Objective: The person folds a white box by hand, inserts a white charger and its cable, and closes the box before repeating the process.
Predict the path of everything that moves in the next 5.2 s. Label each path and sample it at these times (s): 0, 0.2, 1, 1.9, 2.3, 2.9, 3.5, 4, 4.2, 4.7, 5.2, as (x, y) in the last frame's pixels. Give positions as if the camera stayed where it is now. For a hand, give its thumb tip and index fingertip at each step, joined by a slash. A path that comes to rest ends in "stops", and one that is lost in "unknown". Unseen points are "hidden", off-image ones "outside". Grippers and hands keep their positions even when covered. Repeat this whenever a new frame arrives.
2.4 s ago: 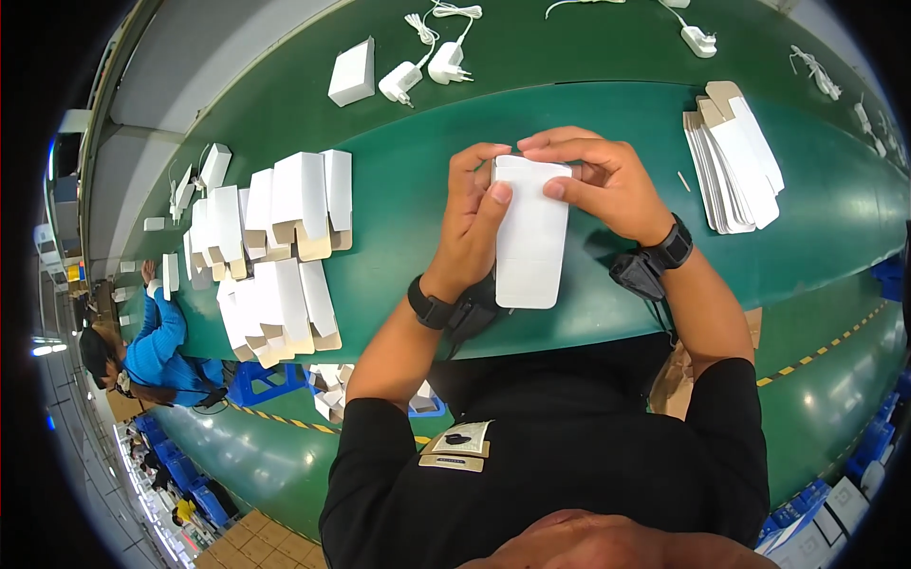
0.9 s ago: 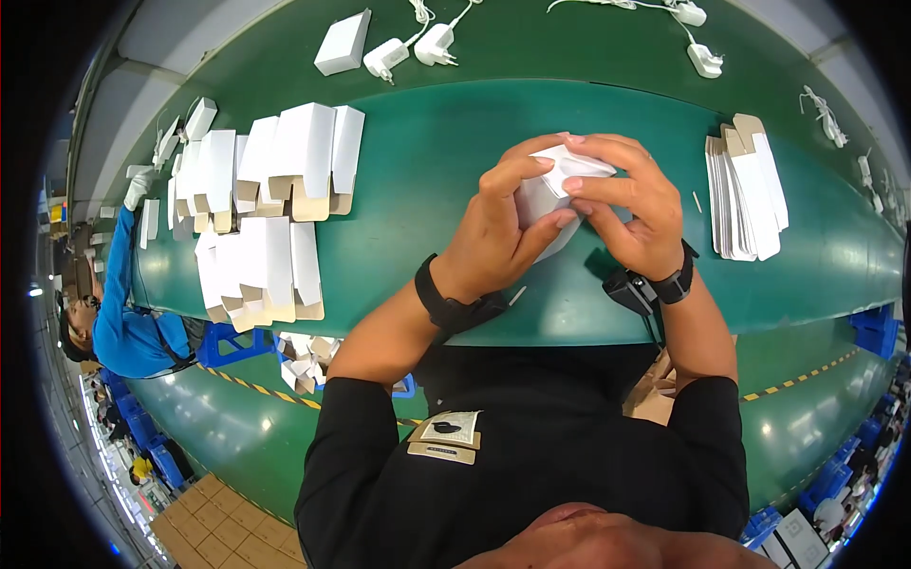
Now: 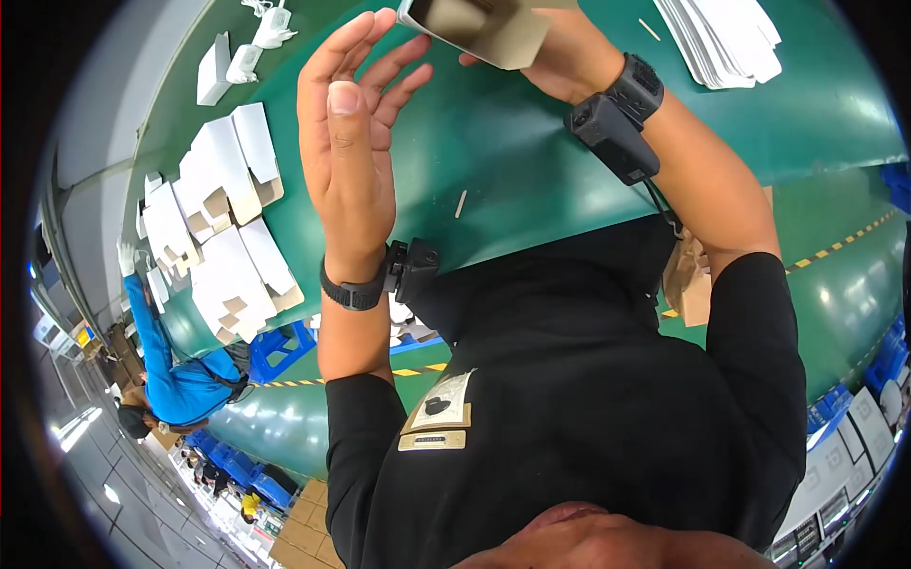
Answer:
white cardboard box: (477, 26) (467, 18) (436, 28) (537, 8) (474, 58) (474, 48) (463, 40) (475, 44) stops
left hand: (336, 78)/(359, 19) (359, 81)/(374, 16) (375, 26)/outside (495, 132)/(499, 49) (489, 163)/(498, 139) (409, 155)/(354, 55) (459, 96)/(393, 16) (331, 45)/(340, 17) (352, 4)/outside outside (177, 19)/outside
right hand: outside outside/(437, 5) outside outside outside (466, 12)/(424, 26) outside unknown

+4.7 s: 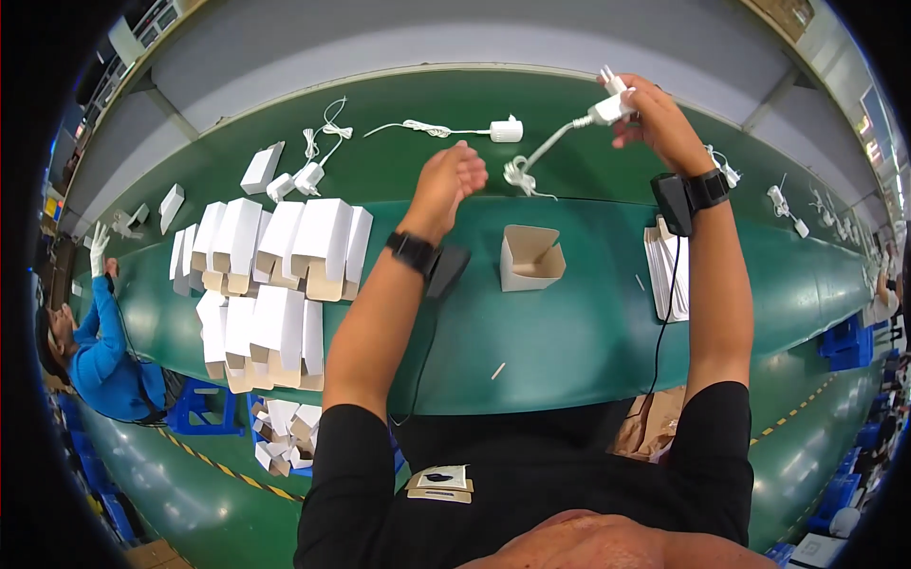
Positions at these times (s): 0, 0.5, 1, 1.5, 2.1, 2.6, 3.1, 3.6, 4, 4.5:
white charger with cable: (609, 108) (514, 160) (545, 203) (545, 210) (532, 220) (663, 271) (702, 270) (731, 293) (726, 278) (722, 284)
left hand: (456, 139)/(467, 145) (425, 123)/(460, 121) (479, 176)/(502, 150) (462, 184)/(480, 150) (523, 230)/(505, 157) (579, 258)/(603, 182) (595, 250)/(626, 197) (572, 265)/(612, 236) (572, 259)/(601, 227) (589, 252)/(607, 240)
right hand: (624, 97)/(599, 87) (543, 126)/(506, 108) (557, 175)/(526, 131) (548, 189)/(525, 153) (549, 204)/(552, 131) (613, 245)/(596, 178) (637, 263)/(613, 197) (606, 281)/(610, 229) (601, 270)/(600, 236) (599, 270)/(599, 240)

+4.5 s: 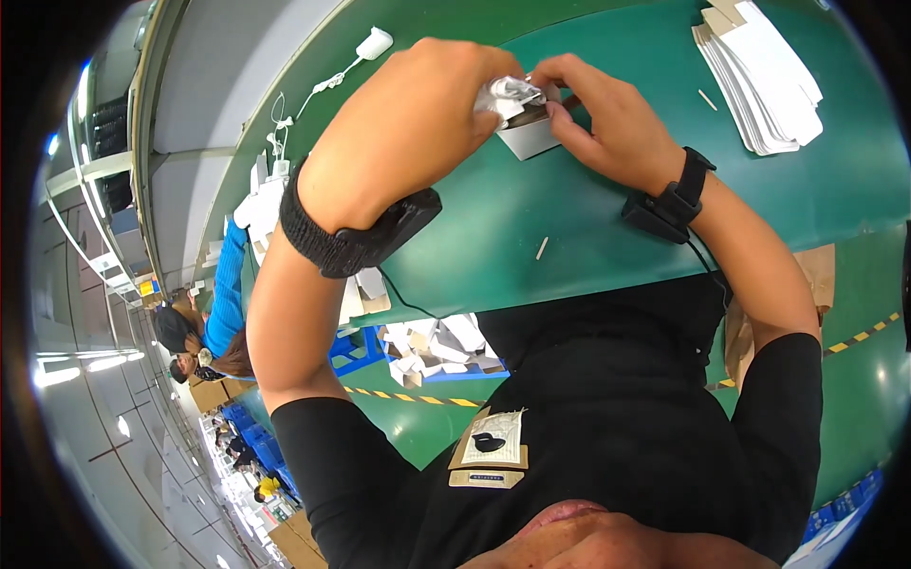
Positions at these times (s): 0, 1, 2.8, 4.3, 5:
white cardboard box: (528, 128) (504, 118) (531, 108) (538, 99) (544, 101)
white charger with cable: (510, 97) (502, 109) (509, 115) (532, 104) (513, 87)
left hand: (483, 104)/(513, 77) (499, 127)/(495, 70) (501, 119)/(469, 99) (512, 134)/(500, 104) (502, 109)/(494, 88)
right hand: (556, 109)/(534, 76) (543, 116)/(528, 70) (488, 90)/(492, 75) (544, 86)/(513, 66) (537, 69)/(509, 66)

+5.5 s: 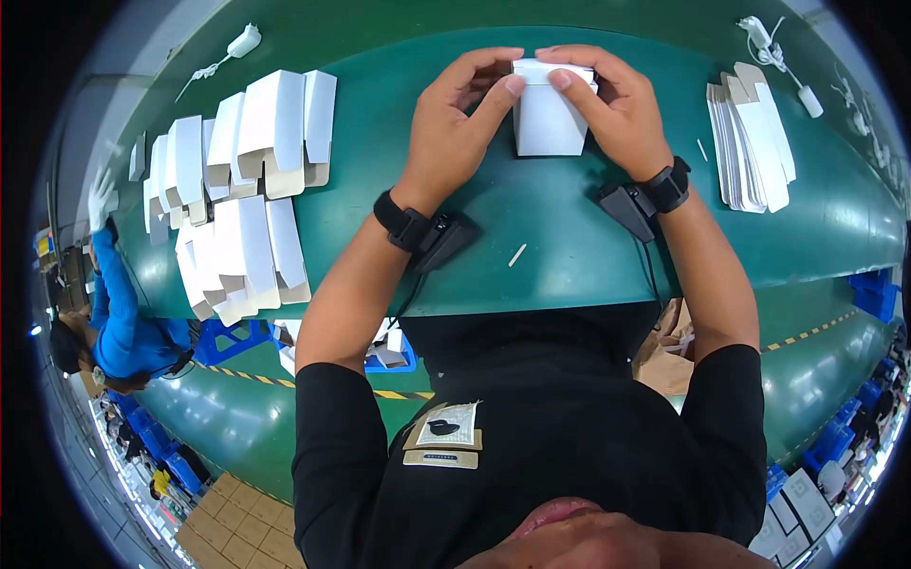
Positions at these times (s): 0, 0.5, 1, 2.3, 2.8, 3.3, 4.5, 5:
white cardboard box: (549, 111) (552, 111) (548, 117) (540, 122) (509, 119) (422, 44) (236, 17) (236, 17)
white cardboard box blank: (766, 131) (766, 131) (766, 131) (766, 131) (766, 131) (766, 131) (758, 107) (627, 15)
left hand: (520, 85)/(515, 49) (530, 90)/(524, 64) (517, 109)/(516, 79) (520, 131)/(517, 83) (522, 130)/(528, 84) (497, 122)/(477, 117) (521, 151)/(485, 177) (616, 140)/(587, 24)
right hand: (557, 79)/(546, 62) (568, 78)/(543, 66) (557, 90)/(534, 79) (559, 126)/(542, 98) (567, 125)/(547, 92) (534, 26)/outside (738, 142)/(762, 122) (683, 125)/(684, 92)

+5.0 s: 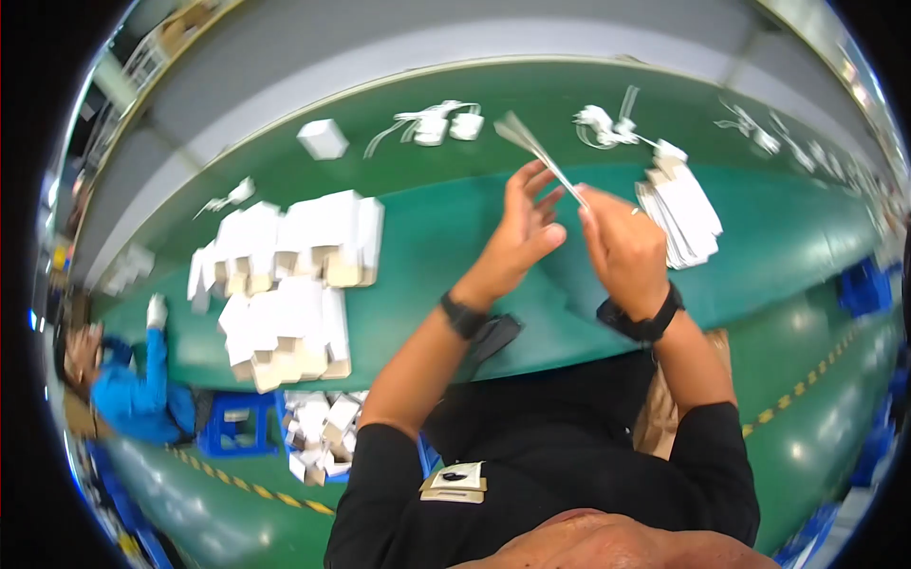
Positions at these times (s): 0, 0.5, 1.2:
white cardboard box blank: (548, 161) (522, 222) (522, 224)
left hand: (562, 226)/(543, 168) (535, 237)/(541, 186) (512, 230)/(507, 199)
right hand: (601, 211)/(597, 192) (578, 205)/(568, 183) (552, 210)/(541, 201)

